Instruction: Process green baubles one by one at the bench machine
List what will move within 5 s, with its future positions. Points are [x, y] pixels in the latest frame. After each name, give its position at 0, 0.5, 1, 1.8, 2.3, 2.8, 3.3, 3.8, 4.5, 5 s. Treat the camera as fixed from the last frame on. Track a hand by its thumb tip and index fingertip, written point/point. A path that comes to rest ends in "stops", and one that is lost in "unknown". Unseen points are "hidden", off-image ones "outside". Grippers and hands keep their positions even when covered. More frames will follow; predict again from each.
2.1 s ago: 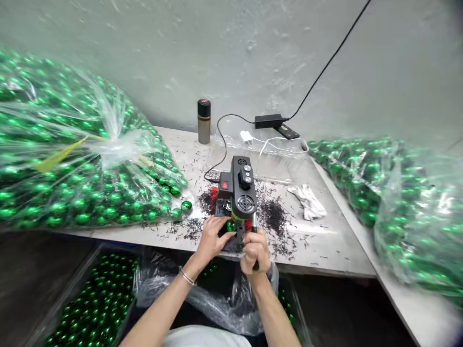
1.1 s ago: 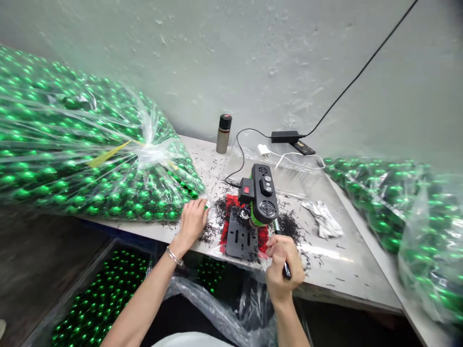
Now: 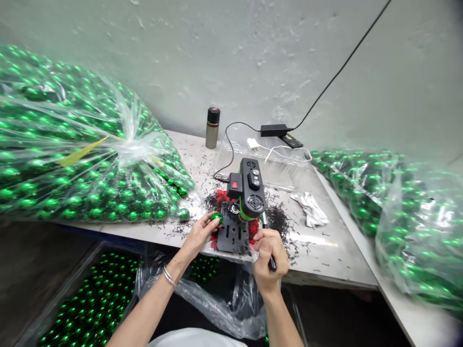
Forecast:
green bauble: [216, 219] [233, 227] [236, 228] [237, 227] [223, 270] hidden hidden hidden hidden hidden
green bauble: hidden hidden hidden hidden hidden hidden [212, 217] [235, 227] stops
drill press lever with black grip: [269, 250] [268, 251] [268, 252] [259, 247] [272, 248] [271, 248] [270, 250] [269, 251] [261, 248] [280, 244]
left hand: [219, 218]/[219, 213] [235, 230]/[235, 221] [236, 231]/[236, 222] [238, 232]/[237, 222] [220, 269]/[222, 248] [187, 195]/[188, 191] [215, 215]/[214, 214] [236, 231]/[235, 221] [239, 233]/[237, 223] [236, 236]/[236, 225]
right hand: [264, 240]/[256, 253] [262, 241]/[254, 252] [261, 244]/[253, 253] [254, 246]/[249, 254] [267, 238]/[259, 252] [266, 239]/[258, 253] [265, 240]/[256, 252] [263, 241]/[255, 253] [257, 252]/[249, 254] [272, 231]/[263, 245]

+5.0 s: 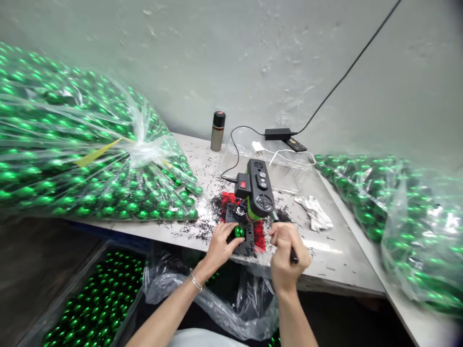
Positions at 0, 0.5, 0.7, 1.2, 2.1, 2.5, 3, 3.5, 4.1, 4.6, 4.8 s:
green bauble: hidden hidden hidden [219, 217] [241, 229] [242, 229] [236, 236] hidden hidden hidden hidden
green bauble: hidden hidden hidden hidden [202, 207] [202, 207] [202, 207] [206, 206] [225, 222] [238, 226] [240, 228]
drill press lever with black grip: [287, 245] [280, 249] [279, 249] [278, 249] [269, 253] [267, 252] [287, 244] [278, 249] stops
left hand: [241, 237]/[241, 226] [195, 197]/[198, 196] [201, 194]/[204, 193] [223, 218]/[221, 212] [244, 234]/[242, 224] [243, 234]/[242, 224] [240, 243]/[239, 229] [210, 207]/[210, 202] [222, 220]/[226, 213] [239, 231]/[238, 220] [239, 230]/[239, 222]
right hand: [279, 233]/[270, 246] [274, 237]/[264, 250] [274, 238]/[265, 252] [272, 238]/[264, 250] [266, 252]/[256, 256] [264, 252]/[255, 255] [279, 232]/[270, 245] [273, 238]/[264, 250] [272, 241]/[263, 252] stops

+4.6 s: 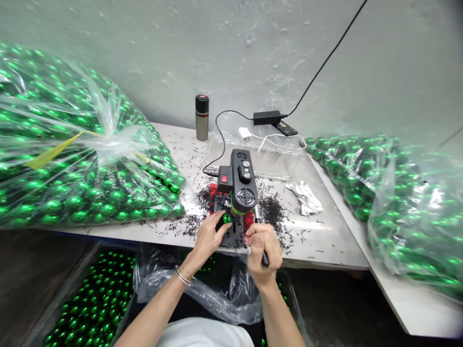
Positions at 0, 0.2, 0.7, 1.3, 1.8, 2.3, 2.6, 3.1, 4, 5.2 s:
green bauble: [226, 219] [228, 220] [231, 221] [231, 221] [205, 276] hidden hidden hidden hidden hidden
green bauble: hidden hidden hidden hidden hidden [175, 187] [193, 206] [226, 221] [230, 221] [216, 243]
left hand: [228, 223]/[227, 212] [228, 223]/[228, 214] [232, 225]/[230, 217] [234, 225]/[231, 215] [208, 238]/[205, 220] [186, 190]/[186, 183] [196, 203]/[200, 195] [228, 225]/[228, 214] [233, 227]/[232, 217] [186, 189]/[189, 187]
right hand: [255, 236]/[248, 246] [255, 236]/[247, 247] [253, 244]/[243, 248] [252, 242]/[245, 250] [260, 233]/[250, 246] [258, 234]/[250, 247] [257, 234]/[249, 246] [255, 235]/[248, 248] [251, 246]/[243, 250] [260, 231]/[249, 240]

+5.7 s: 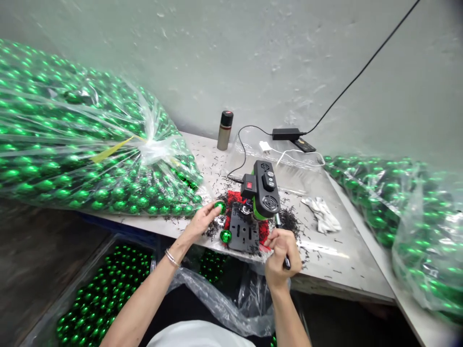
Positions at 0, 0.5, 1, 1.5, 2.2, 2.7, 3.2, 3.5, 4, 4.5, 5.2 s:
green bauble: [220, 207] [222, 220] [235, 220] [245, 227] [246, 229] [246, 229] [243, 248] hidden hidden hidden hidden
green bauble: hidden hidden hidden hidden hidden hidden hidden hidden [199, 182] [230, 214] [249, 228]
drill press lever with black grip: [284, 250] [282, 251] [282, 251] [289, 248] [273, 253] [268, 250] [294, 245] [286, 248] [284, 249] [294, 245] [290, 249]
left hand: [223, 209]/[224, 205] [223, 218]/[226, 219] [239, 222]/[237, 215] [247, 232]/[246, 222] [249, 234]/[249, 224] [249, 233]/[248, 223] [247, 258]/[246, 237] [206, 201]/[208, 197] [203, 186]/[203, 183] [227, 212]/[226, 209] [247, 234]/[247, 224]
right hand: [279, 239]/[269, 248] [277, 241]/[267, 251] [277, 240]/[268, 250] [281, 238]/[272, 247] [269, 252]/[260, 254] [266, 250]/[258, 254] [286, 230]/[278, 244] [280, 234]/[271, 249] [279, 238]/[270, 248] [286, 230]/[276, 243] [282, 237]/[273, 246]

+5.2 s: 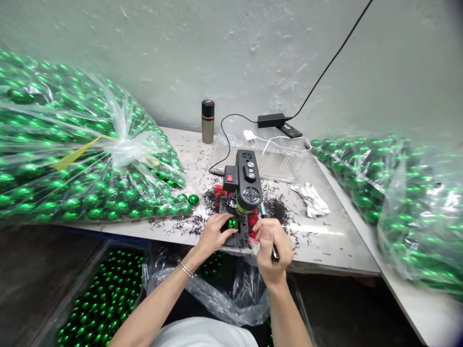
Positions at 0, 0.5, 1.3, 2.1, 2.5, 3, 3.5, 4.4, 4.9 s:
green bauble: [232, 223] [235, 219] [234, 220] [201, 292] hidden hidden hidden hidden hidden
green bauble: [193, 200] [193, 200] [193, 200] [194, 198] [205, 210] [222, 215] [231, 221] stops
drill press lever with black grip: [271, 242] [267, 244] [254, 242] [271, 240] [271, 240] [276, 236] [275, 238] [259, 243] [267, 243]
left hand: [235, 227]/[235, 217] [239, 227]/[237, 217] [240, 227]/[237, 217] [197, 200]/[198, 196] [205, 207]/[209, 202] [226, 214]/[223, 208] [233, 225]/[233, 214] [238, 226]/[236, 217] [238, 226]/[236, 216]
right hand: [263, 230]/[254, 240] [259, 236]/[252, 244] [252, 242]/[245, 247] [266, 224]/[257, 241] [265, 225]/[256, 241] [266, 220]/[258, 237] [266, 223]/[256, 234] [254, 244]/[247, 247] [262, 233]/[253, 242]

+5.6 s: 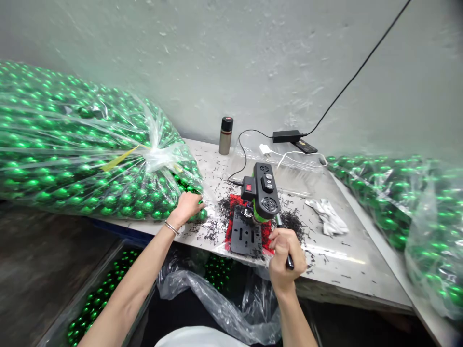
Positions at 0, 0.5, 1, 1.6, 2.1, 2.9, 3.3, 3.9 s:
green bauble: hidden [205, 196] [225, 216] [237, 225] [243, 226] [248, 231] [249, 232] [234, 278]
drill press lever with black grip: [285, 251] [285, 251] [286, 250] [294, 244] [292, 246] [276, 253] [270, 253] [289, 250]
left hand: [204, 203]/[200, 204] [210, 196]/[207, 192] [224, 213]/[228, 210] [239, 221]/[235, 218] [247, 230]/[244, 220] [254, 237]/[251, 227] [253, 237]/[251, 227] [236, 251]/[232, 230]
right hand: [280, 237]/[271, 249] [279, 239]/[271, 250] [279, 238]/[271, 250] [283, 227]/[277, 242] [282, 231]/[274, 240] [272, 250]/[263, 255] [266, 251]/[260, 257] [281, 238]/[273, 249]

